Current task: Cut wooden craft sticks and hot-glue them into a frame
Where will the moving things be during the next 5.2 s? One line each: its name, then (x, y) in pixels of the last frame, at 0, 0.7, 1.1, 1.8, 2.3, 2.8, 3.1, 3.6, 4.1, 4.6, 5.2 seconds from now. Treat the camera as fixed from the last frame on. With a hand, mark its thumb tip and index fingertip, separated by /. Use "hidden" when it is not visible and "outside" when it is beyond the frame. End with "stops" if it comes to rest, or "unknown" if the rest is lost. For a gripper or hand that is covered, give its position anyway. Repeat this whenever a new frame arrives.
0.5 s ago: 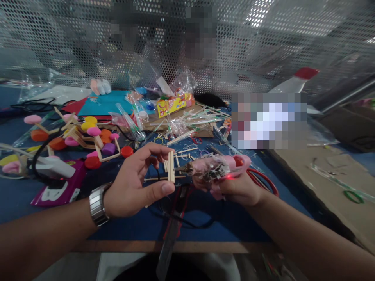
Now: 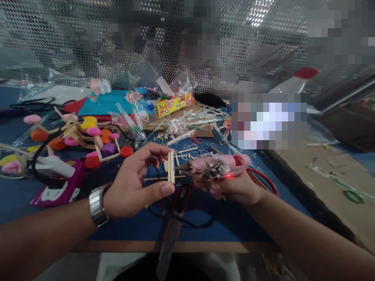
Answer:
pink hot glue gun: (216, 167) (216, 165) (215, 164) (215, 163) (215, 162) (215, 161) (215, 160) (216, 158) (216, 158) (216, 158) (216, 162)
right hand: (209, 189)/(193, 176) (207, 187)/(203, 179) (208, 185)/(196, 172) (208, 183)/(194, 169) (208, 182)/(191, 166) (207, 181)/(188, 160) (207, 180)/(189, 160) (206, 179)/(189, 158) (207, 178)/(190, 157) (207, 178)/(190, 157) (208, 181)/(189, 164)

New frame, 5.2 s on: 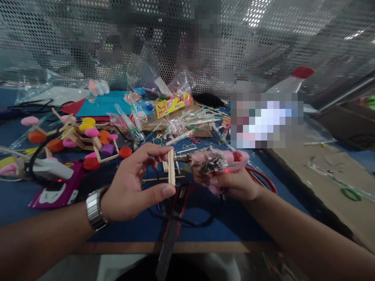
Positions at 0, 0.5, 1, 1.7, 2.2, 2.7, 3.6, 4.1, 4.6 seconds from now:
pink hot glue gun: (215, 162) (212, 149) (188, 154) (185, 154) (187, 155) (201, 148) (211, 152) stops
small panel of wooden craft sticks: (171, 167) (160, 150) (154, 147) (154, 148) (155, 148) (169, 161) (177, 174) (182, 180) (181, 181)
left hand: (175, 189)/(173, 152) (164, 162)/(161, 139) (158, 158)/(154, 134) (158, 160)/(154, 136) (159, 160)/(154, 136) (172, 177)/(171, 149) (181, 195)/(181, 161) (186, 205)/(187, 166) (186, 207)/(186, 167)
right hand: (207, 182)/(187, 164) (199, 160)/(193, 160) (179, 172)/(176, 154) (182, 167)/(185, 163) (185, 167)/(186, 161) (184, 166)/(188, 165) (175, 170)/(188, 156) (173, 165)/(192, 158) (173, 167)/(188, 160)

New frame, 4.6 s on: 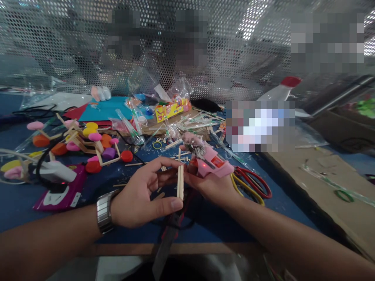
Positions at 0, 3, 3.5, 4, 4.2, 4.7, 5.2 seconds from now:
pink hot glue gun: (206, 156) hidden hidden (213, 169) (211, 167) (212, 170) (210, 175)
left hand: (185, 207)/(185, 169) (184, 202)/(180, 167) (184, 202)/(179, 165) (185, 198)/(176, 168) (184, 193)/(175, 171) (185, 190)/(178, 180) (186, 194)/(179, 190)

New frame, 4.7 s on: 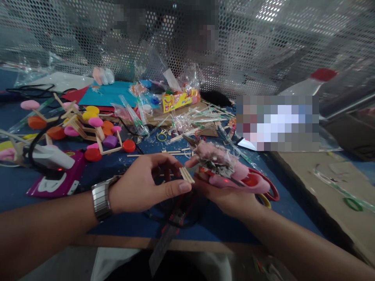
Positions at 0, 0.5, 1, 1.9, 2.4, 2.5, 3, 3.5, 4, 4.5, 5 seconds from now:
pink hot glue gun: (224, 166) (221, 171) (224, 175) (225, 168) (224, 167) (224, 167) (220, 167) (218, 165) (221, 165) (220, 167) (218, 165)
left hand: (193, 187)/(184, 174) (194, 191)/(185, 186) (194, 192)/(184, 188) (191, 197)/(185, 166) (192, 194)/(182, 163) (193, 195)/(181, 163) (194, 196)/(184, 164) (194, 195)/(183, 164) (191, 189)/(182, 154) (192, 191)/(182, 157) (191, 190)/(183, 157)
right hand: (186, 179)/(186, 165) (185, 179)/(183, 173) (186, 183)/(190, 177) (183, 183)/(185, 164) (185, 187)/(186, 156) (185, 187)/(187, 158) (186, 186)/(185, 156) (187, 187)/(185, 154) (188, 182)/(188, 153) (187, 183)/(186, 155) (186, 182)/(184, 153)

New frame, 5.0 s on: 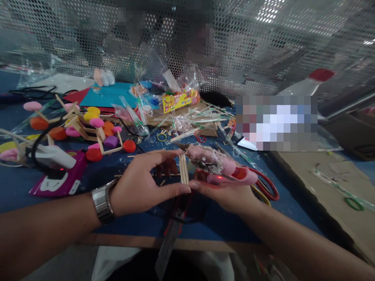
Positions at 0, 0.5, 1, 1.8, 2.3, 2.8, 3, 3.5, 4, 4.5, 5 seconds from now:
pink hot glue gun: (217, 165) (218, 157) (213, 161) (208, 169) (211, 160) (208, 160) (206, 160) (205, 160) (205, 161) stops
small panel of wooden craft sticks: (183, 169) (187, 176) (188, 180) (187, 182) (188, 180) (188, 182) (188, 182) stops
left hand: (191, 189)/(183, 157) (195, 195)/(188, 161) (197, 199)/(188, 173) (195, 196)/(178, 182) (197, 199)/(189, 169) (196, 203)/(189, 173) (197, 201)/(187, 177) (197, 203)/(186, 178) (198, 203)/(181, 184) (198, 204)/(187, 179) (197, 206)/(185, 181)
right hand: (186, 182)/(184, 153) (193, 160)/(188, 157) (191, 164)/(187, 154) (190, 175)/(188, 167) (193, 164)/(194, 164) (192, 166)/(199, 170) (191, 166)/(189, 162) (190, 167)/(186, 159) (191, 167)/(189, 164) stops

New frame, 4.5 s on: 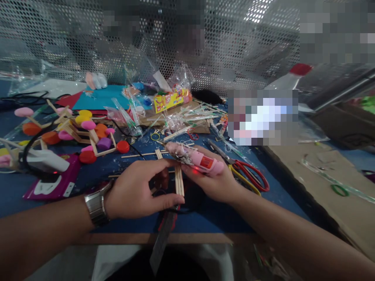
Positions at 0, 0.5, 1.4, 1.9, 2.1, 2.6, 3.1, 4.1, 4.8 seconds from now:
pink hot glue gun: (194, 158) (194, 160) (203, 151) (203, 150) (202, 149) (201, 151) (207, 147) (207, 147) (200, 150)
small panel of wooden craft sticks: (179, 181) (180, 182) (173, 175) (166, 165) (164, 162) (177, 172) (183, 165) (185, 166) (183, 170)
short wooden craft stick: hidden hidden hidden hidden hidden hidden (161, 161) (160, 158) (170, 162)
left hand: (187, 199)/(178, 176) (186, 200)/(176, 178) (177, 188)/(173, 163) (168, 175)/(164, 157) (166, 172)/(163, 152) (181, 188)/(180, 159) (158, 164)/(163, 154) (157, 162)/(164, 159) (164, 162)/(168, 161)
right hand: (180, 165)/(180, 161) (181, 167)/(181, 164) (185, 158)/(189, 158) (186, 158)/(190, 159) (184, 158)/(190, 159) (176, 164)/(183, 161) (180, 157)/(188, 154) (181, 156)/(187, 156) (178, 162)/(185, 158)

